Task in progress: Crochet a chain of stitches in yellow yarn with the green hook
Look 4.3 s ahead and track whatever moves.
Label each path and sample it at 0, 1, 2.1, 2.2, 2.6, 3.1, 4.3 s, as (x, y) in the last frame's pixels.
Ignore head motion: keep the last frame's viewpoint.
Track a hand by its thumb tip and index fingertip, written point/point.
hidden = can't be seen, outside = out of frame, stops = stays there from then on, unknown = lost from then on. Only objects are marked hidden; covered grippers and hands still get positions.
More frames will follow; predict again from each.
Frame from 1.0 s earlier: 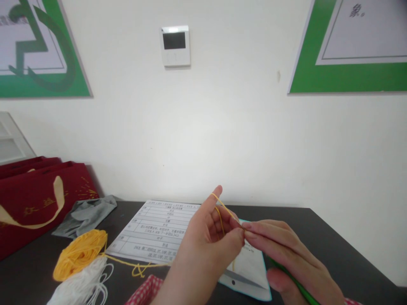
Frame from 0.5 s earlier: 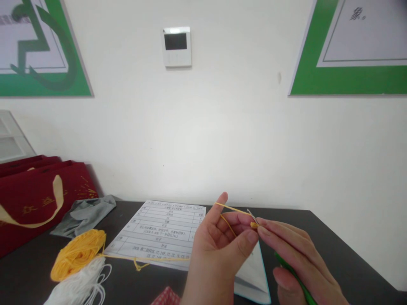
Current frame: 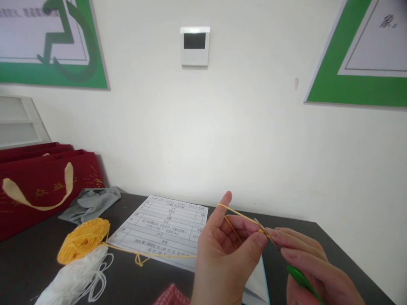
green crochet hook: (301, 280) (357, 274) outside (307, 298) (299, 284) (317, 273) (335, 277)
yellow yarn with crochet chain: (262, 232) (269, 240) (270, 246) (269, 240) (263, 234) (263, 238) (264, 239)
left hand: (268, 228)/(229, 192) (275, 237)/(230, 195) (278, 239)/(235, 191) (277, 233)/(238, 195) (269, 230)/(230, 196) (269, 233)/(224, 195) (270, 235)/(230, 200)
right hand: (290, 304)/(276, 260) (392, 289)/(317, 272) outside/(273, 264) outside/(269, 257) outside/(274, 251) (349, 300)/(285, 260) (342, 291)/(301, 272)

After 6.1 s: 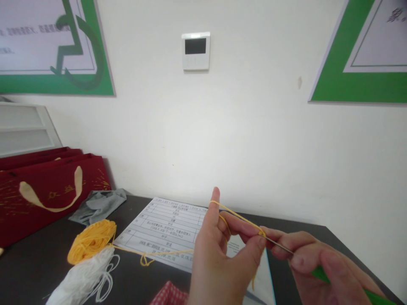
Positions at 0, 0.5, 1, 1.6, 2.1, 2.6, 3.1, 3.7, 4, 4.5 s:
green crochet hook: (328, 277) (310, 260) (320, 266) (308, 276) outside outside (285, 300) (269, 300) (277, 283) (276, 297)
yellow yarn with crochet chain: (262, 234) (264, 235) (266, 236) (263, 241) (250, 282) (250, 294) (252, 289) outside (258, 288) outside
left hand: (262, 229)/(213, 189) (260, 235)/(212, 186) (269, 236)/(220, 191) (269, 241)/(230, 196) (261, 283)/(215, 231) (257, 295)/(214, 240) (249, 280)/(221, 235) (228, 243)/(235, 249) (220, 303)/(232, 288) outside/(130, 304)
right hand: (323, 256)/(297, 271) (297, 232)/(298, 257) (314, 241)/(303, 268) (318, 288)/(287, 265) (256, 292)/(253, 283) (251, 292)/(251, 292) (252, 286)/(255, 288) (244, 301)/outside (257, 279)/(258, 277) (252, 296)/(254, 295)

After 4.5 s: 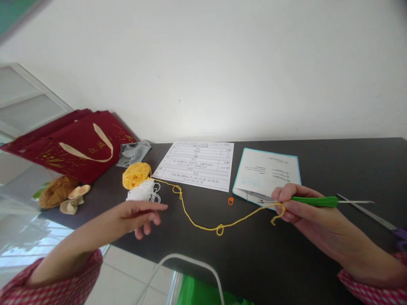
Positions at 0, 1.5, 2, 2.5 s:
green crochet hook: (314, 202) (347, 197) (351, 195) (356, 193)
yellow yarn with crochet chain: (280, 209) (308, 198) (310, 198) (312, 199)
right hand: (282, 202)/(283, 201) (309, 191)/(312, 190) unknown

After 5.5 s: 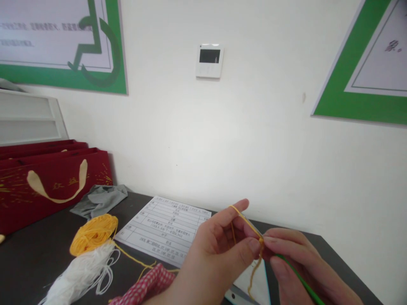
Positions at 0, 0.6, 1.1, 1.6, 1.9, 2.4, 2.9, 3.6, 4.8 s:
green crochet hook: (303, 283) (291, 278) (286, 276) (281, 274) (297, 294) (293, 258) (293, 255) (301, 272) (288, 255)
yellow yarn with crochet chain: (261, 242) (259, 237) (253, 236) (252, 241) (255, 245) (251, 235) (251, 237) (260, 239) (260, 238)
left hand: (272, 237)/(252, 202) (268, 239)/(248, 200) (258, 233)/(237, 195) (262, 239)/(238, 198) (255, 233)/(231, 196) (255, 234)/(227, 192) (251, 239)/(231, 190) (257, 242)/(234, 192) (257, 237)/(234, 194)

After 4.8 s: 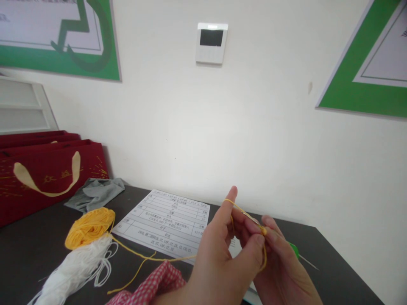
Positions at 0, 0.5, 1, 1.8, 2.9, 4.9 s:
green crochet hook: (293, 249) (316, 282) (308, 284) (309, 283) (306, 261) hidden
yellow yarn with crochet chain: (263, 232) (267, 239) (266, 242) (264, 241) (263, 234) (253, 234)
left hand: (261, 232)/(236, 187) (267, 236)/(240, 191) (266, 240)/(245, 195) (268, 242)/(254, 206) (264, 234)/(236, 188) (250, 225)/(223, 183)
right hand: (265, 230)/(263, 224) (269, 242)/(284, 247) (268, 247)/(278, 260) (267, 244)/(278, 259) (266, 235)/(274, 238) unknown

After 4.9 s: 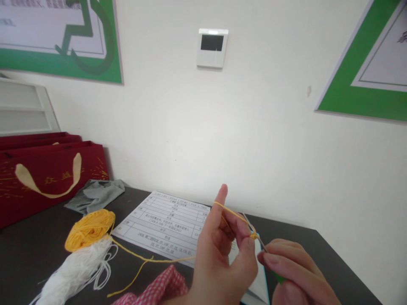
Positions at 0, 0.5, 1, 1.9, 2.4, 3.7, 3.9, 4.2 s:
green crochet hook: hidden hidden (278, 278) (316, 278) (296, 244) (302, 256) (304, 257) (313, 282)
yellow yarn with crochet chain: (254, 236) (252, 235) (253, 232) (258, 239) (259, 231) (261, 231) (258, 230) (255, 232)
left hand: (250, 227)/(223, 185) (247, 224)/(223, 185) (261, 231)/(229, 192) (265, 244)/(224, 186) (255, 238)/(235, 184) (268, 229)/(230, 187) (263, 227)/(228, 189) (260, 229)/(229, 190)

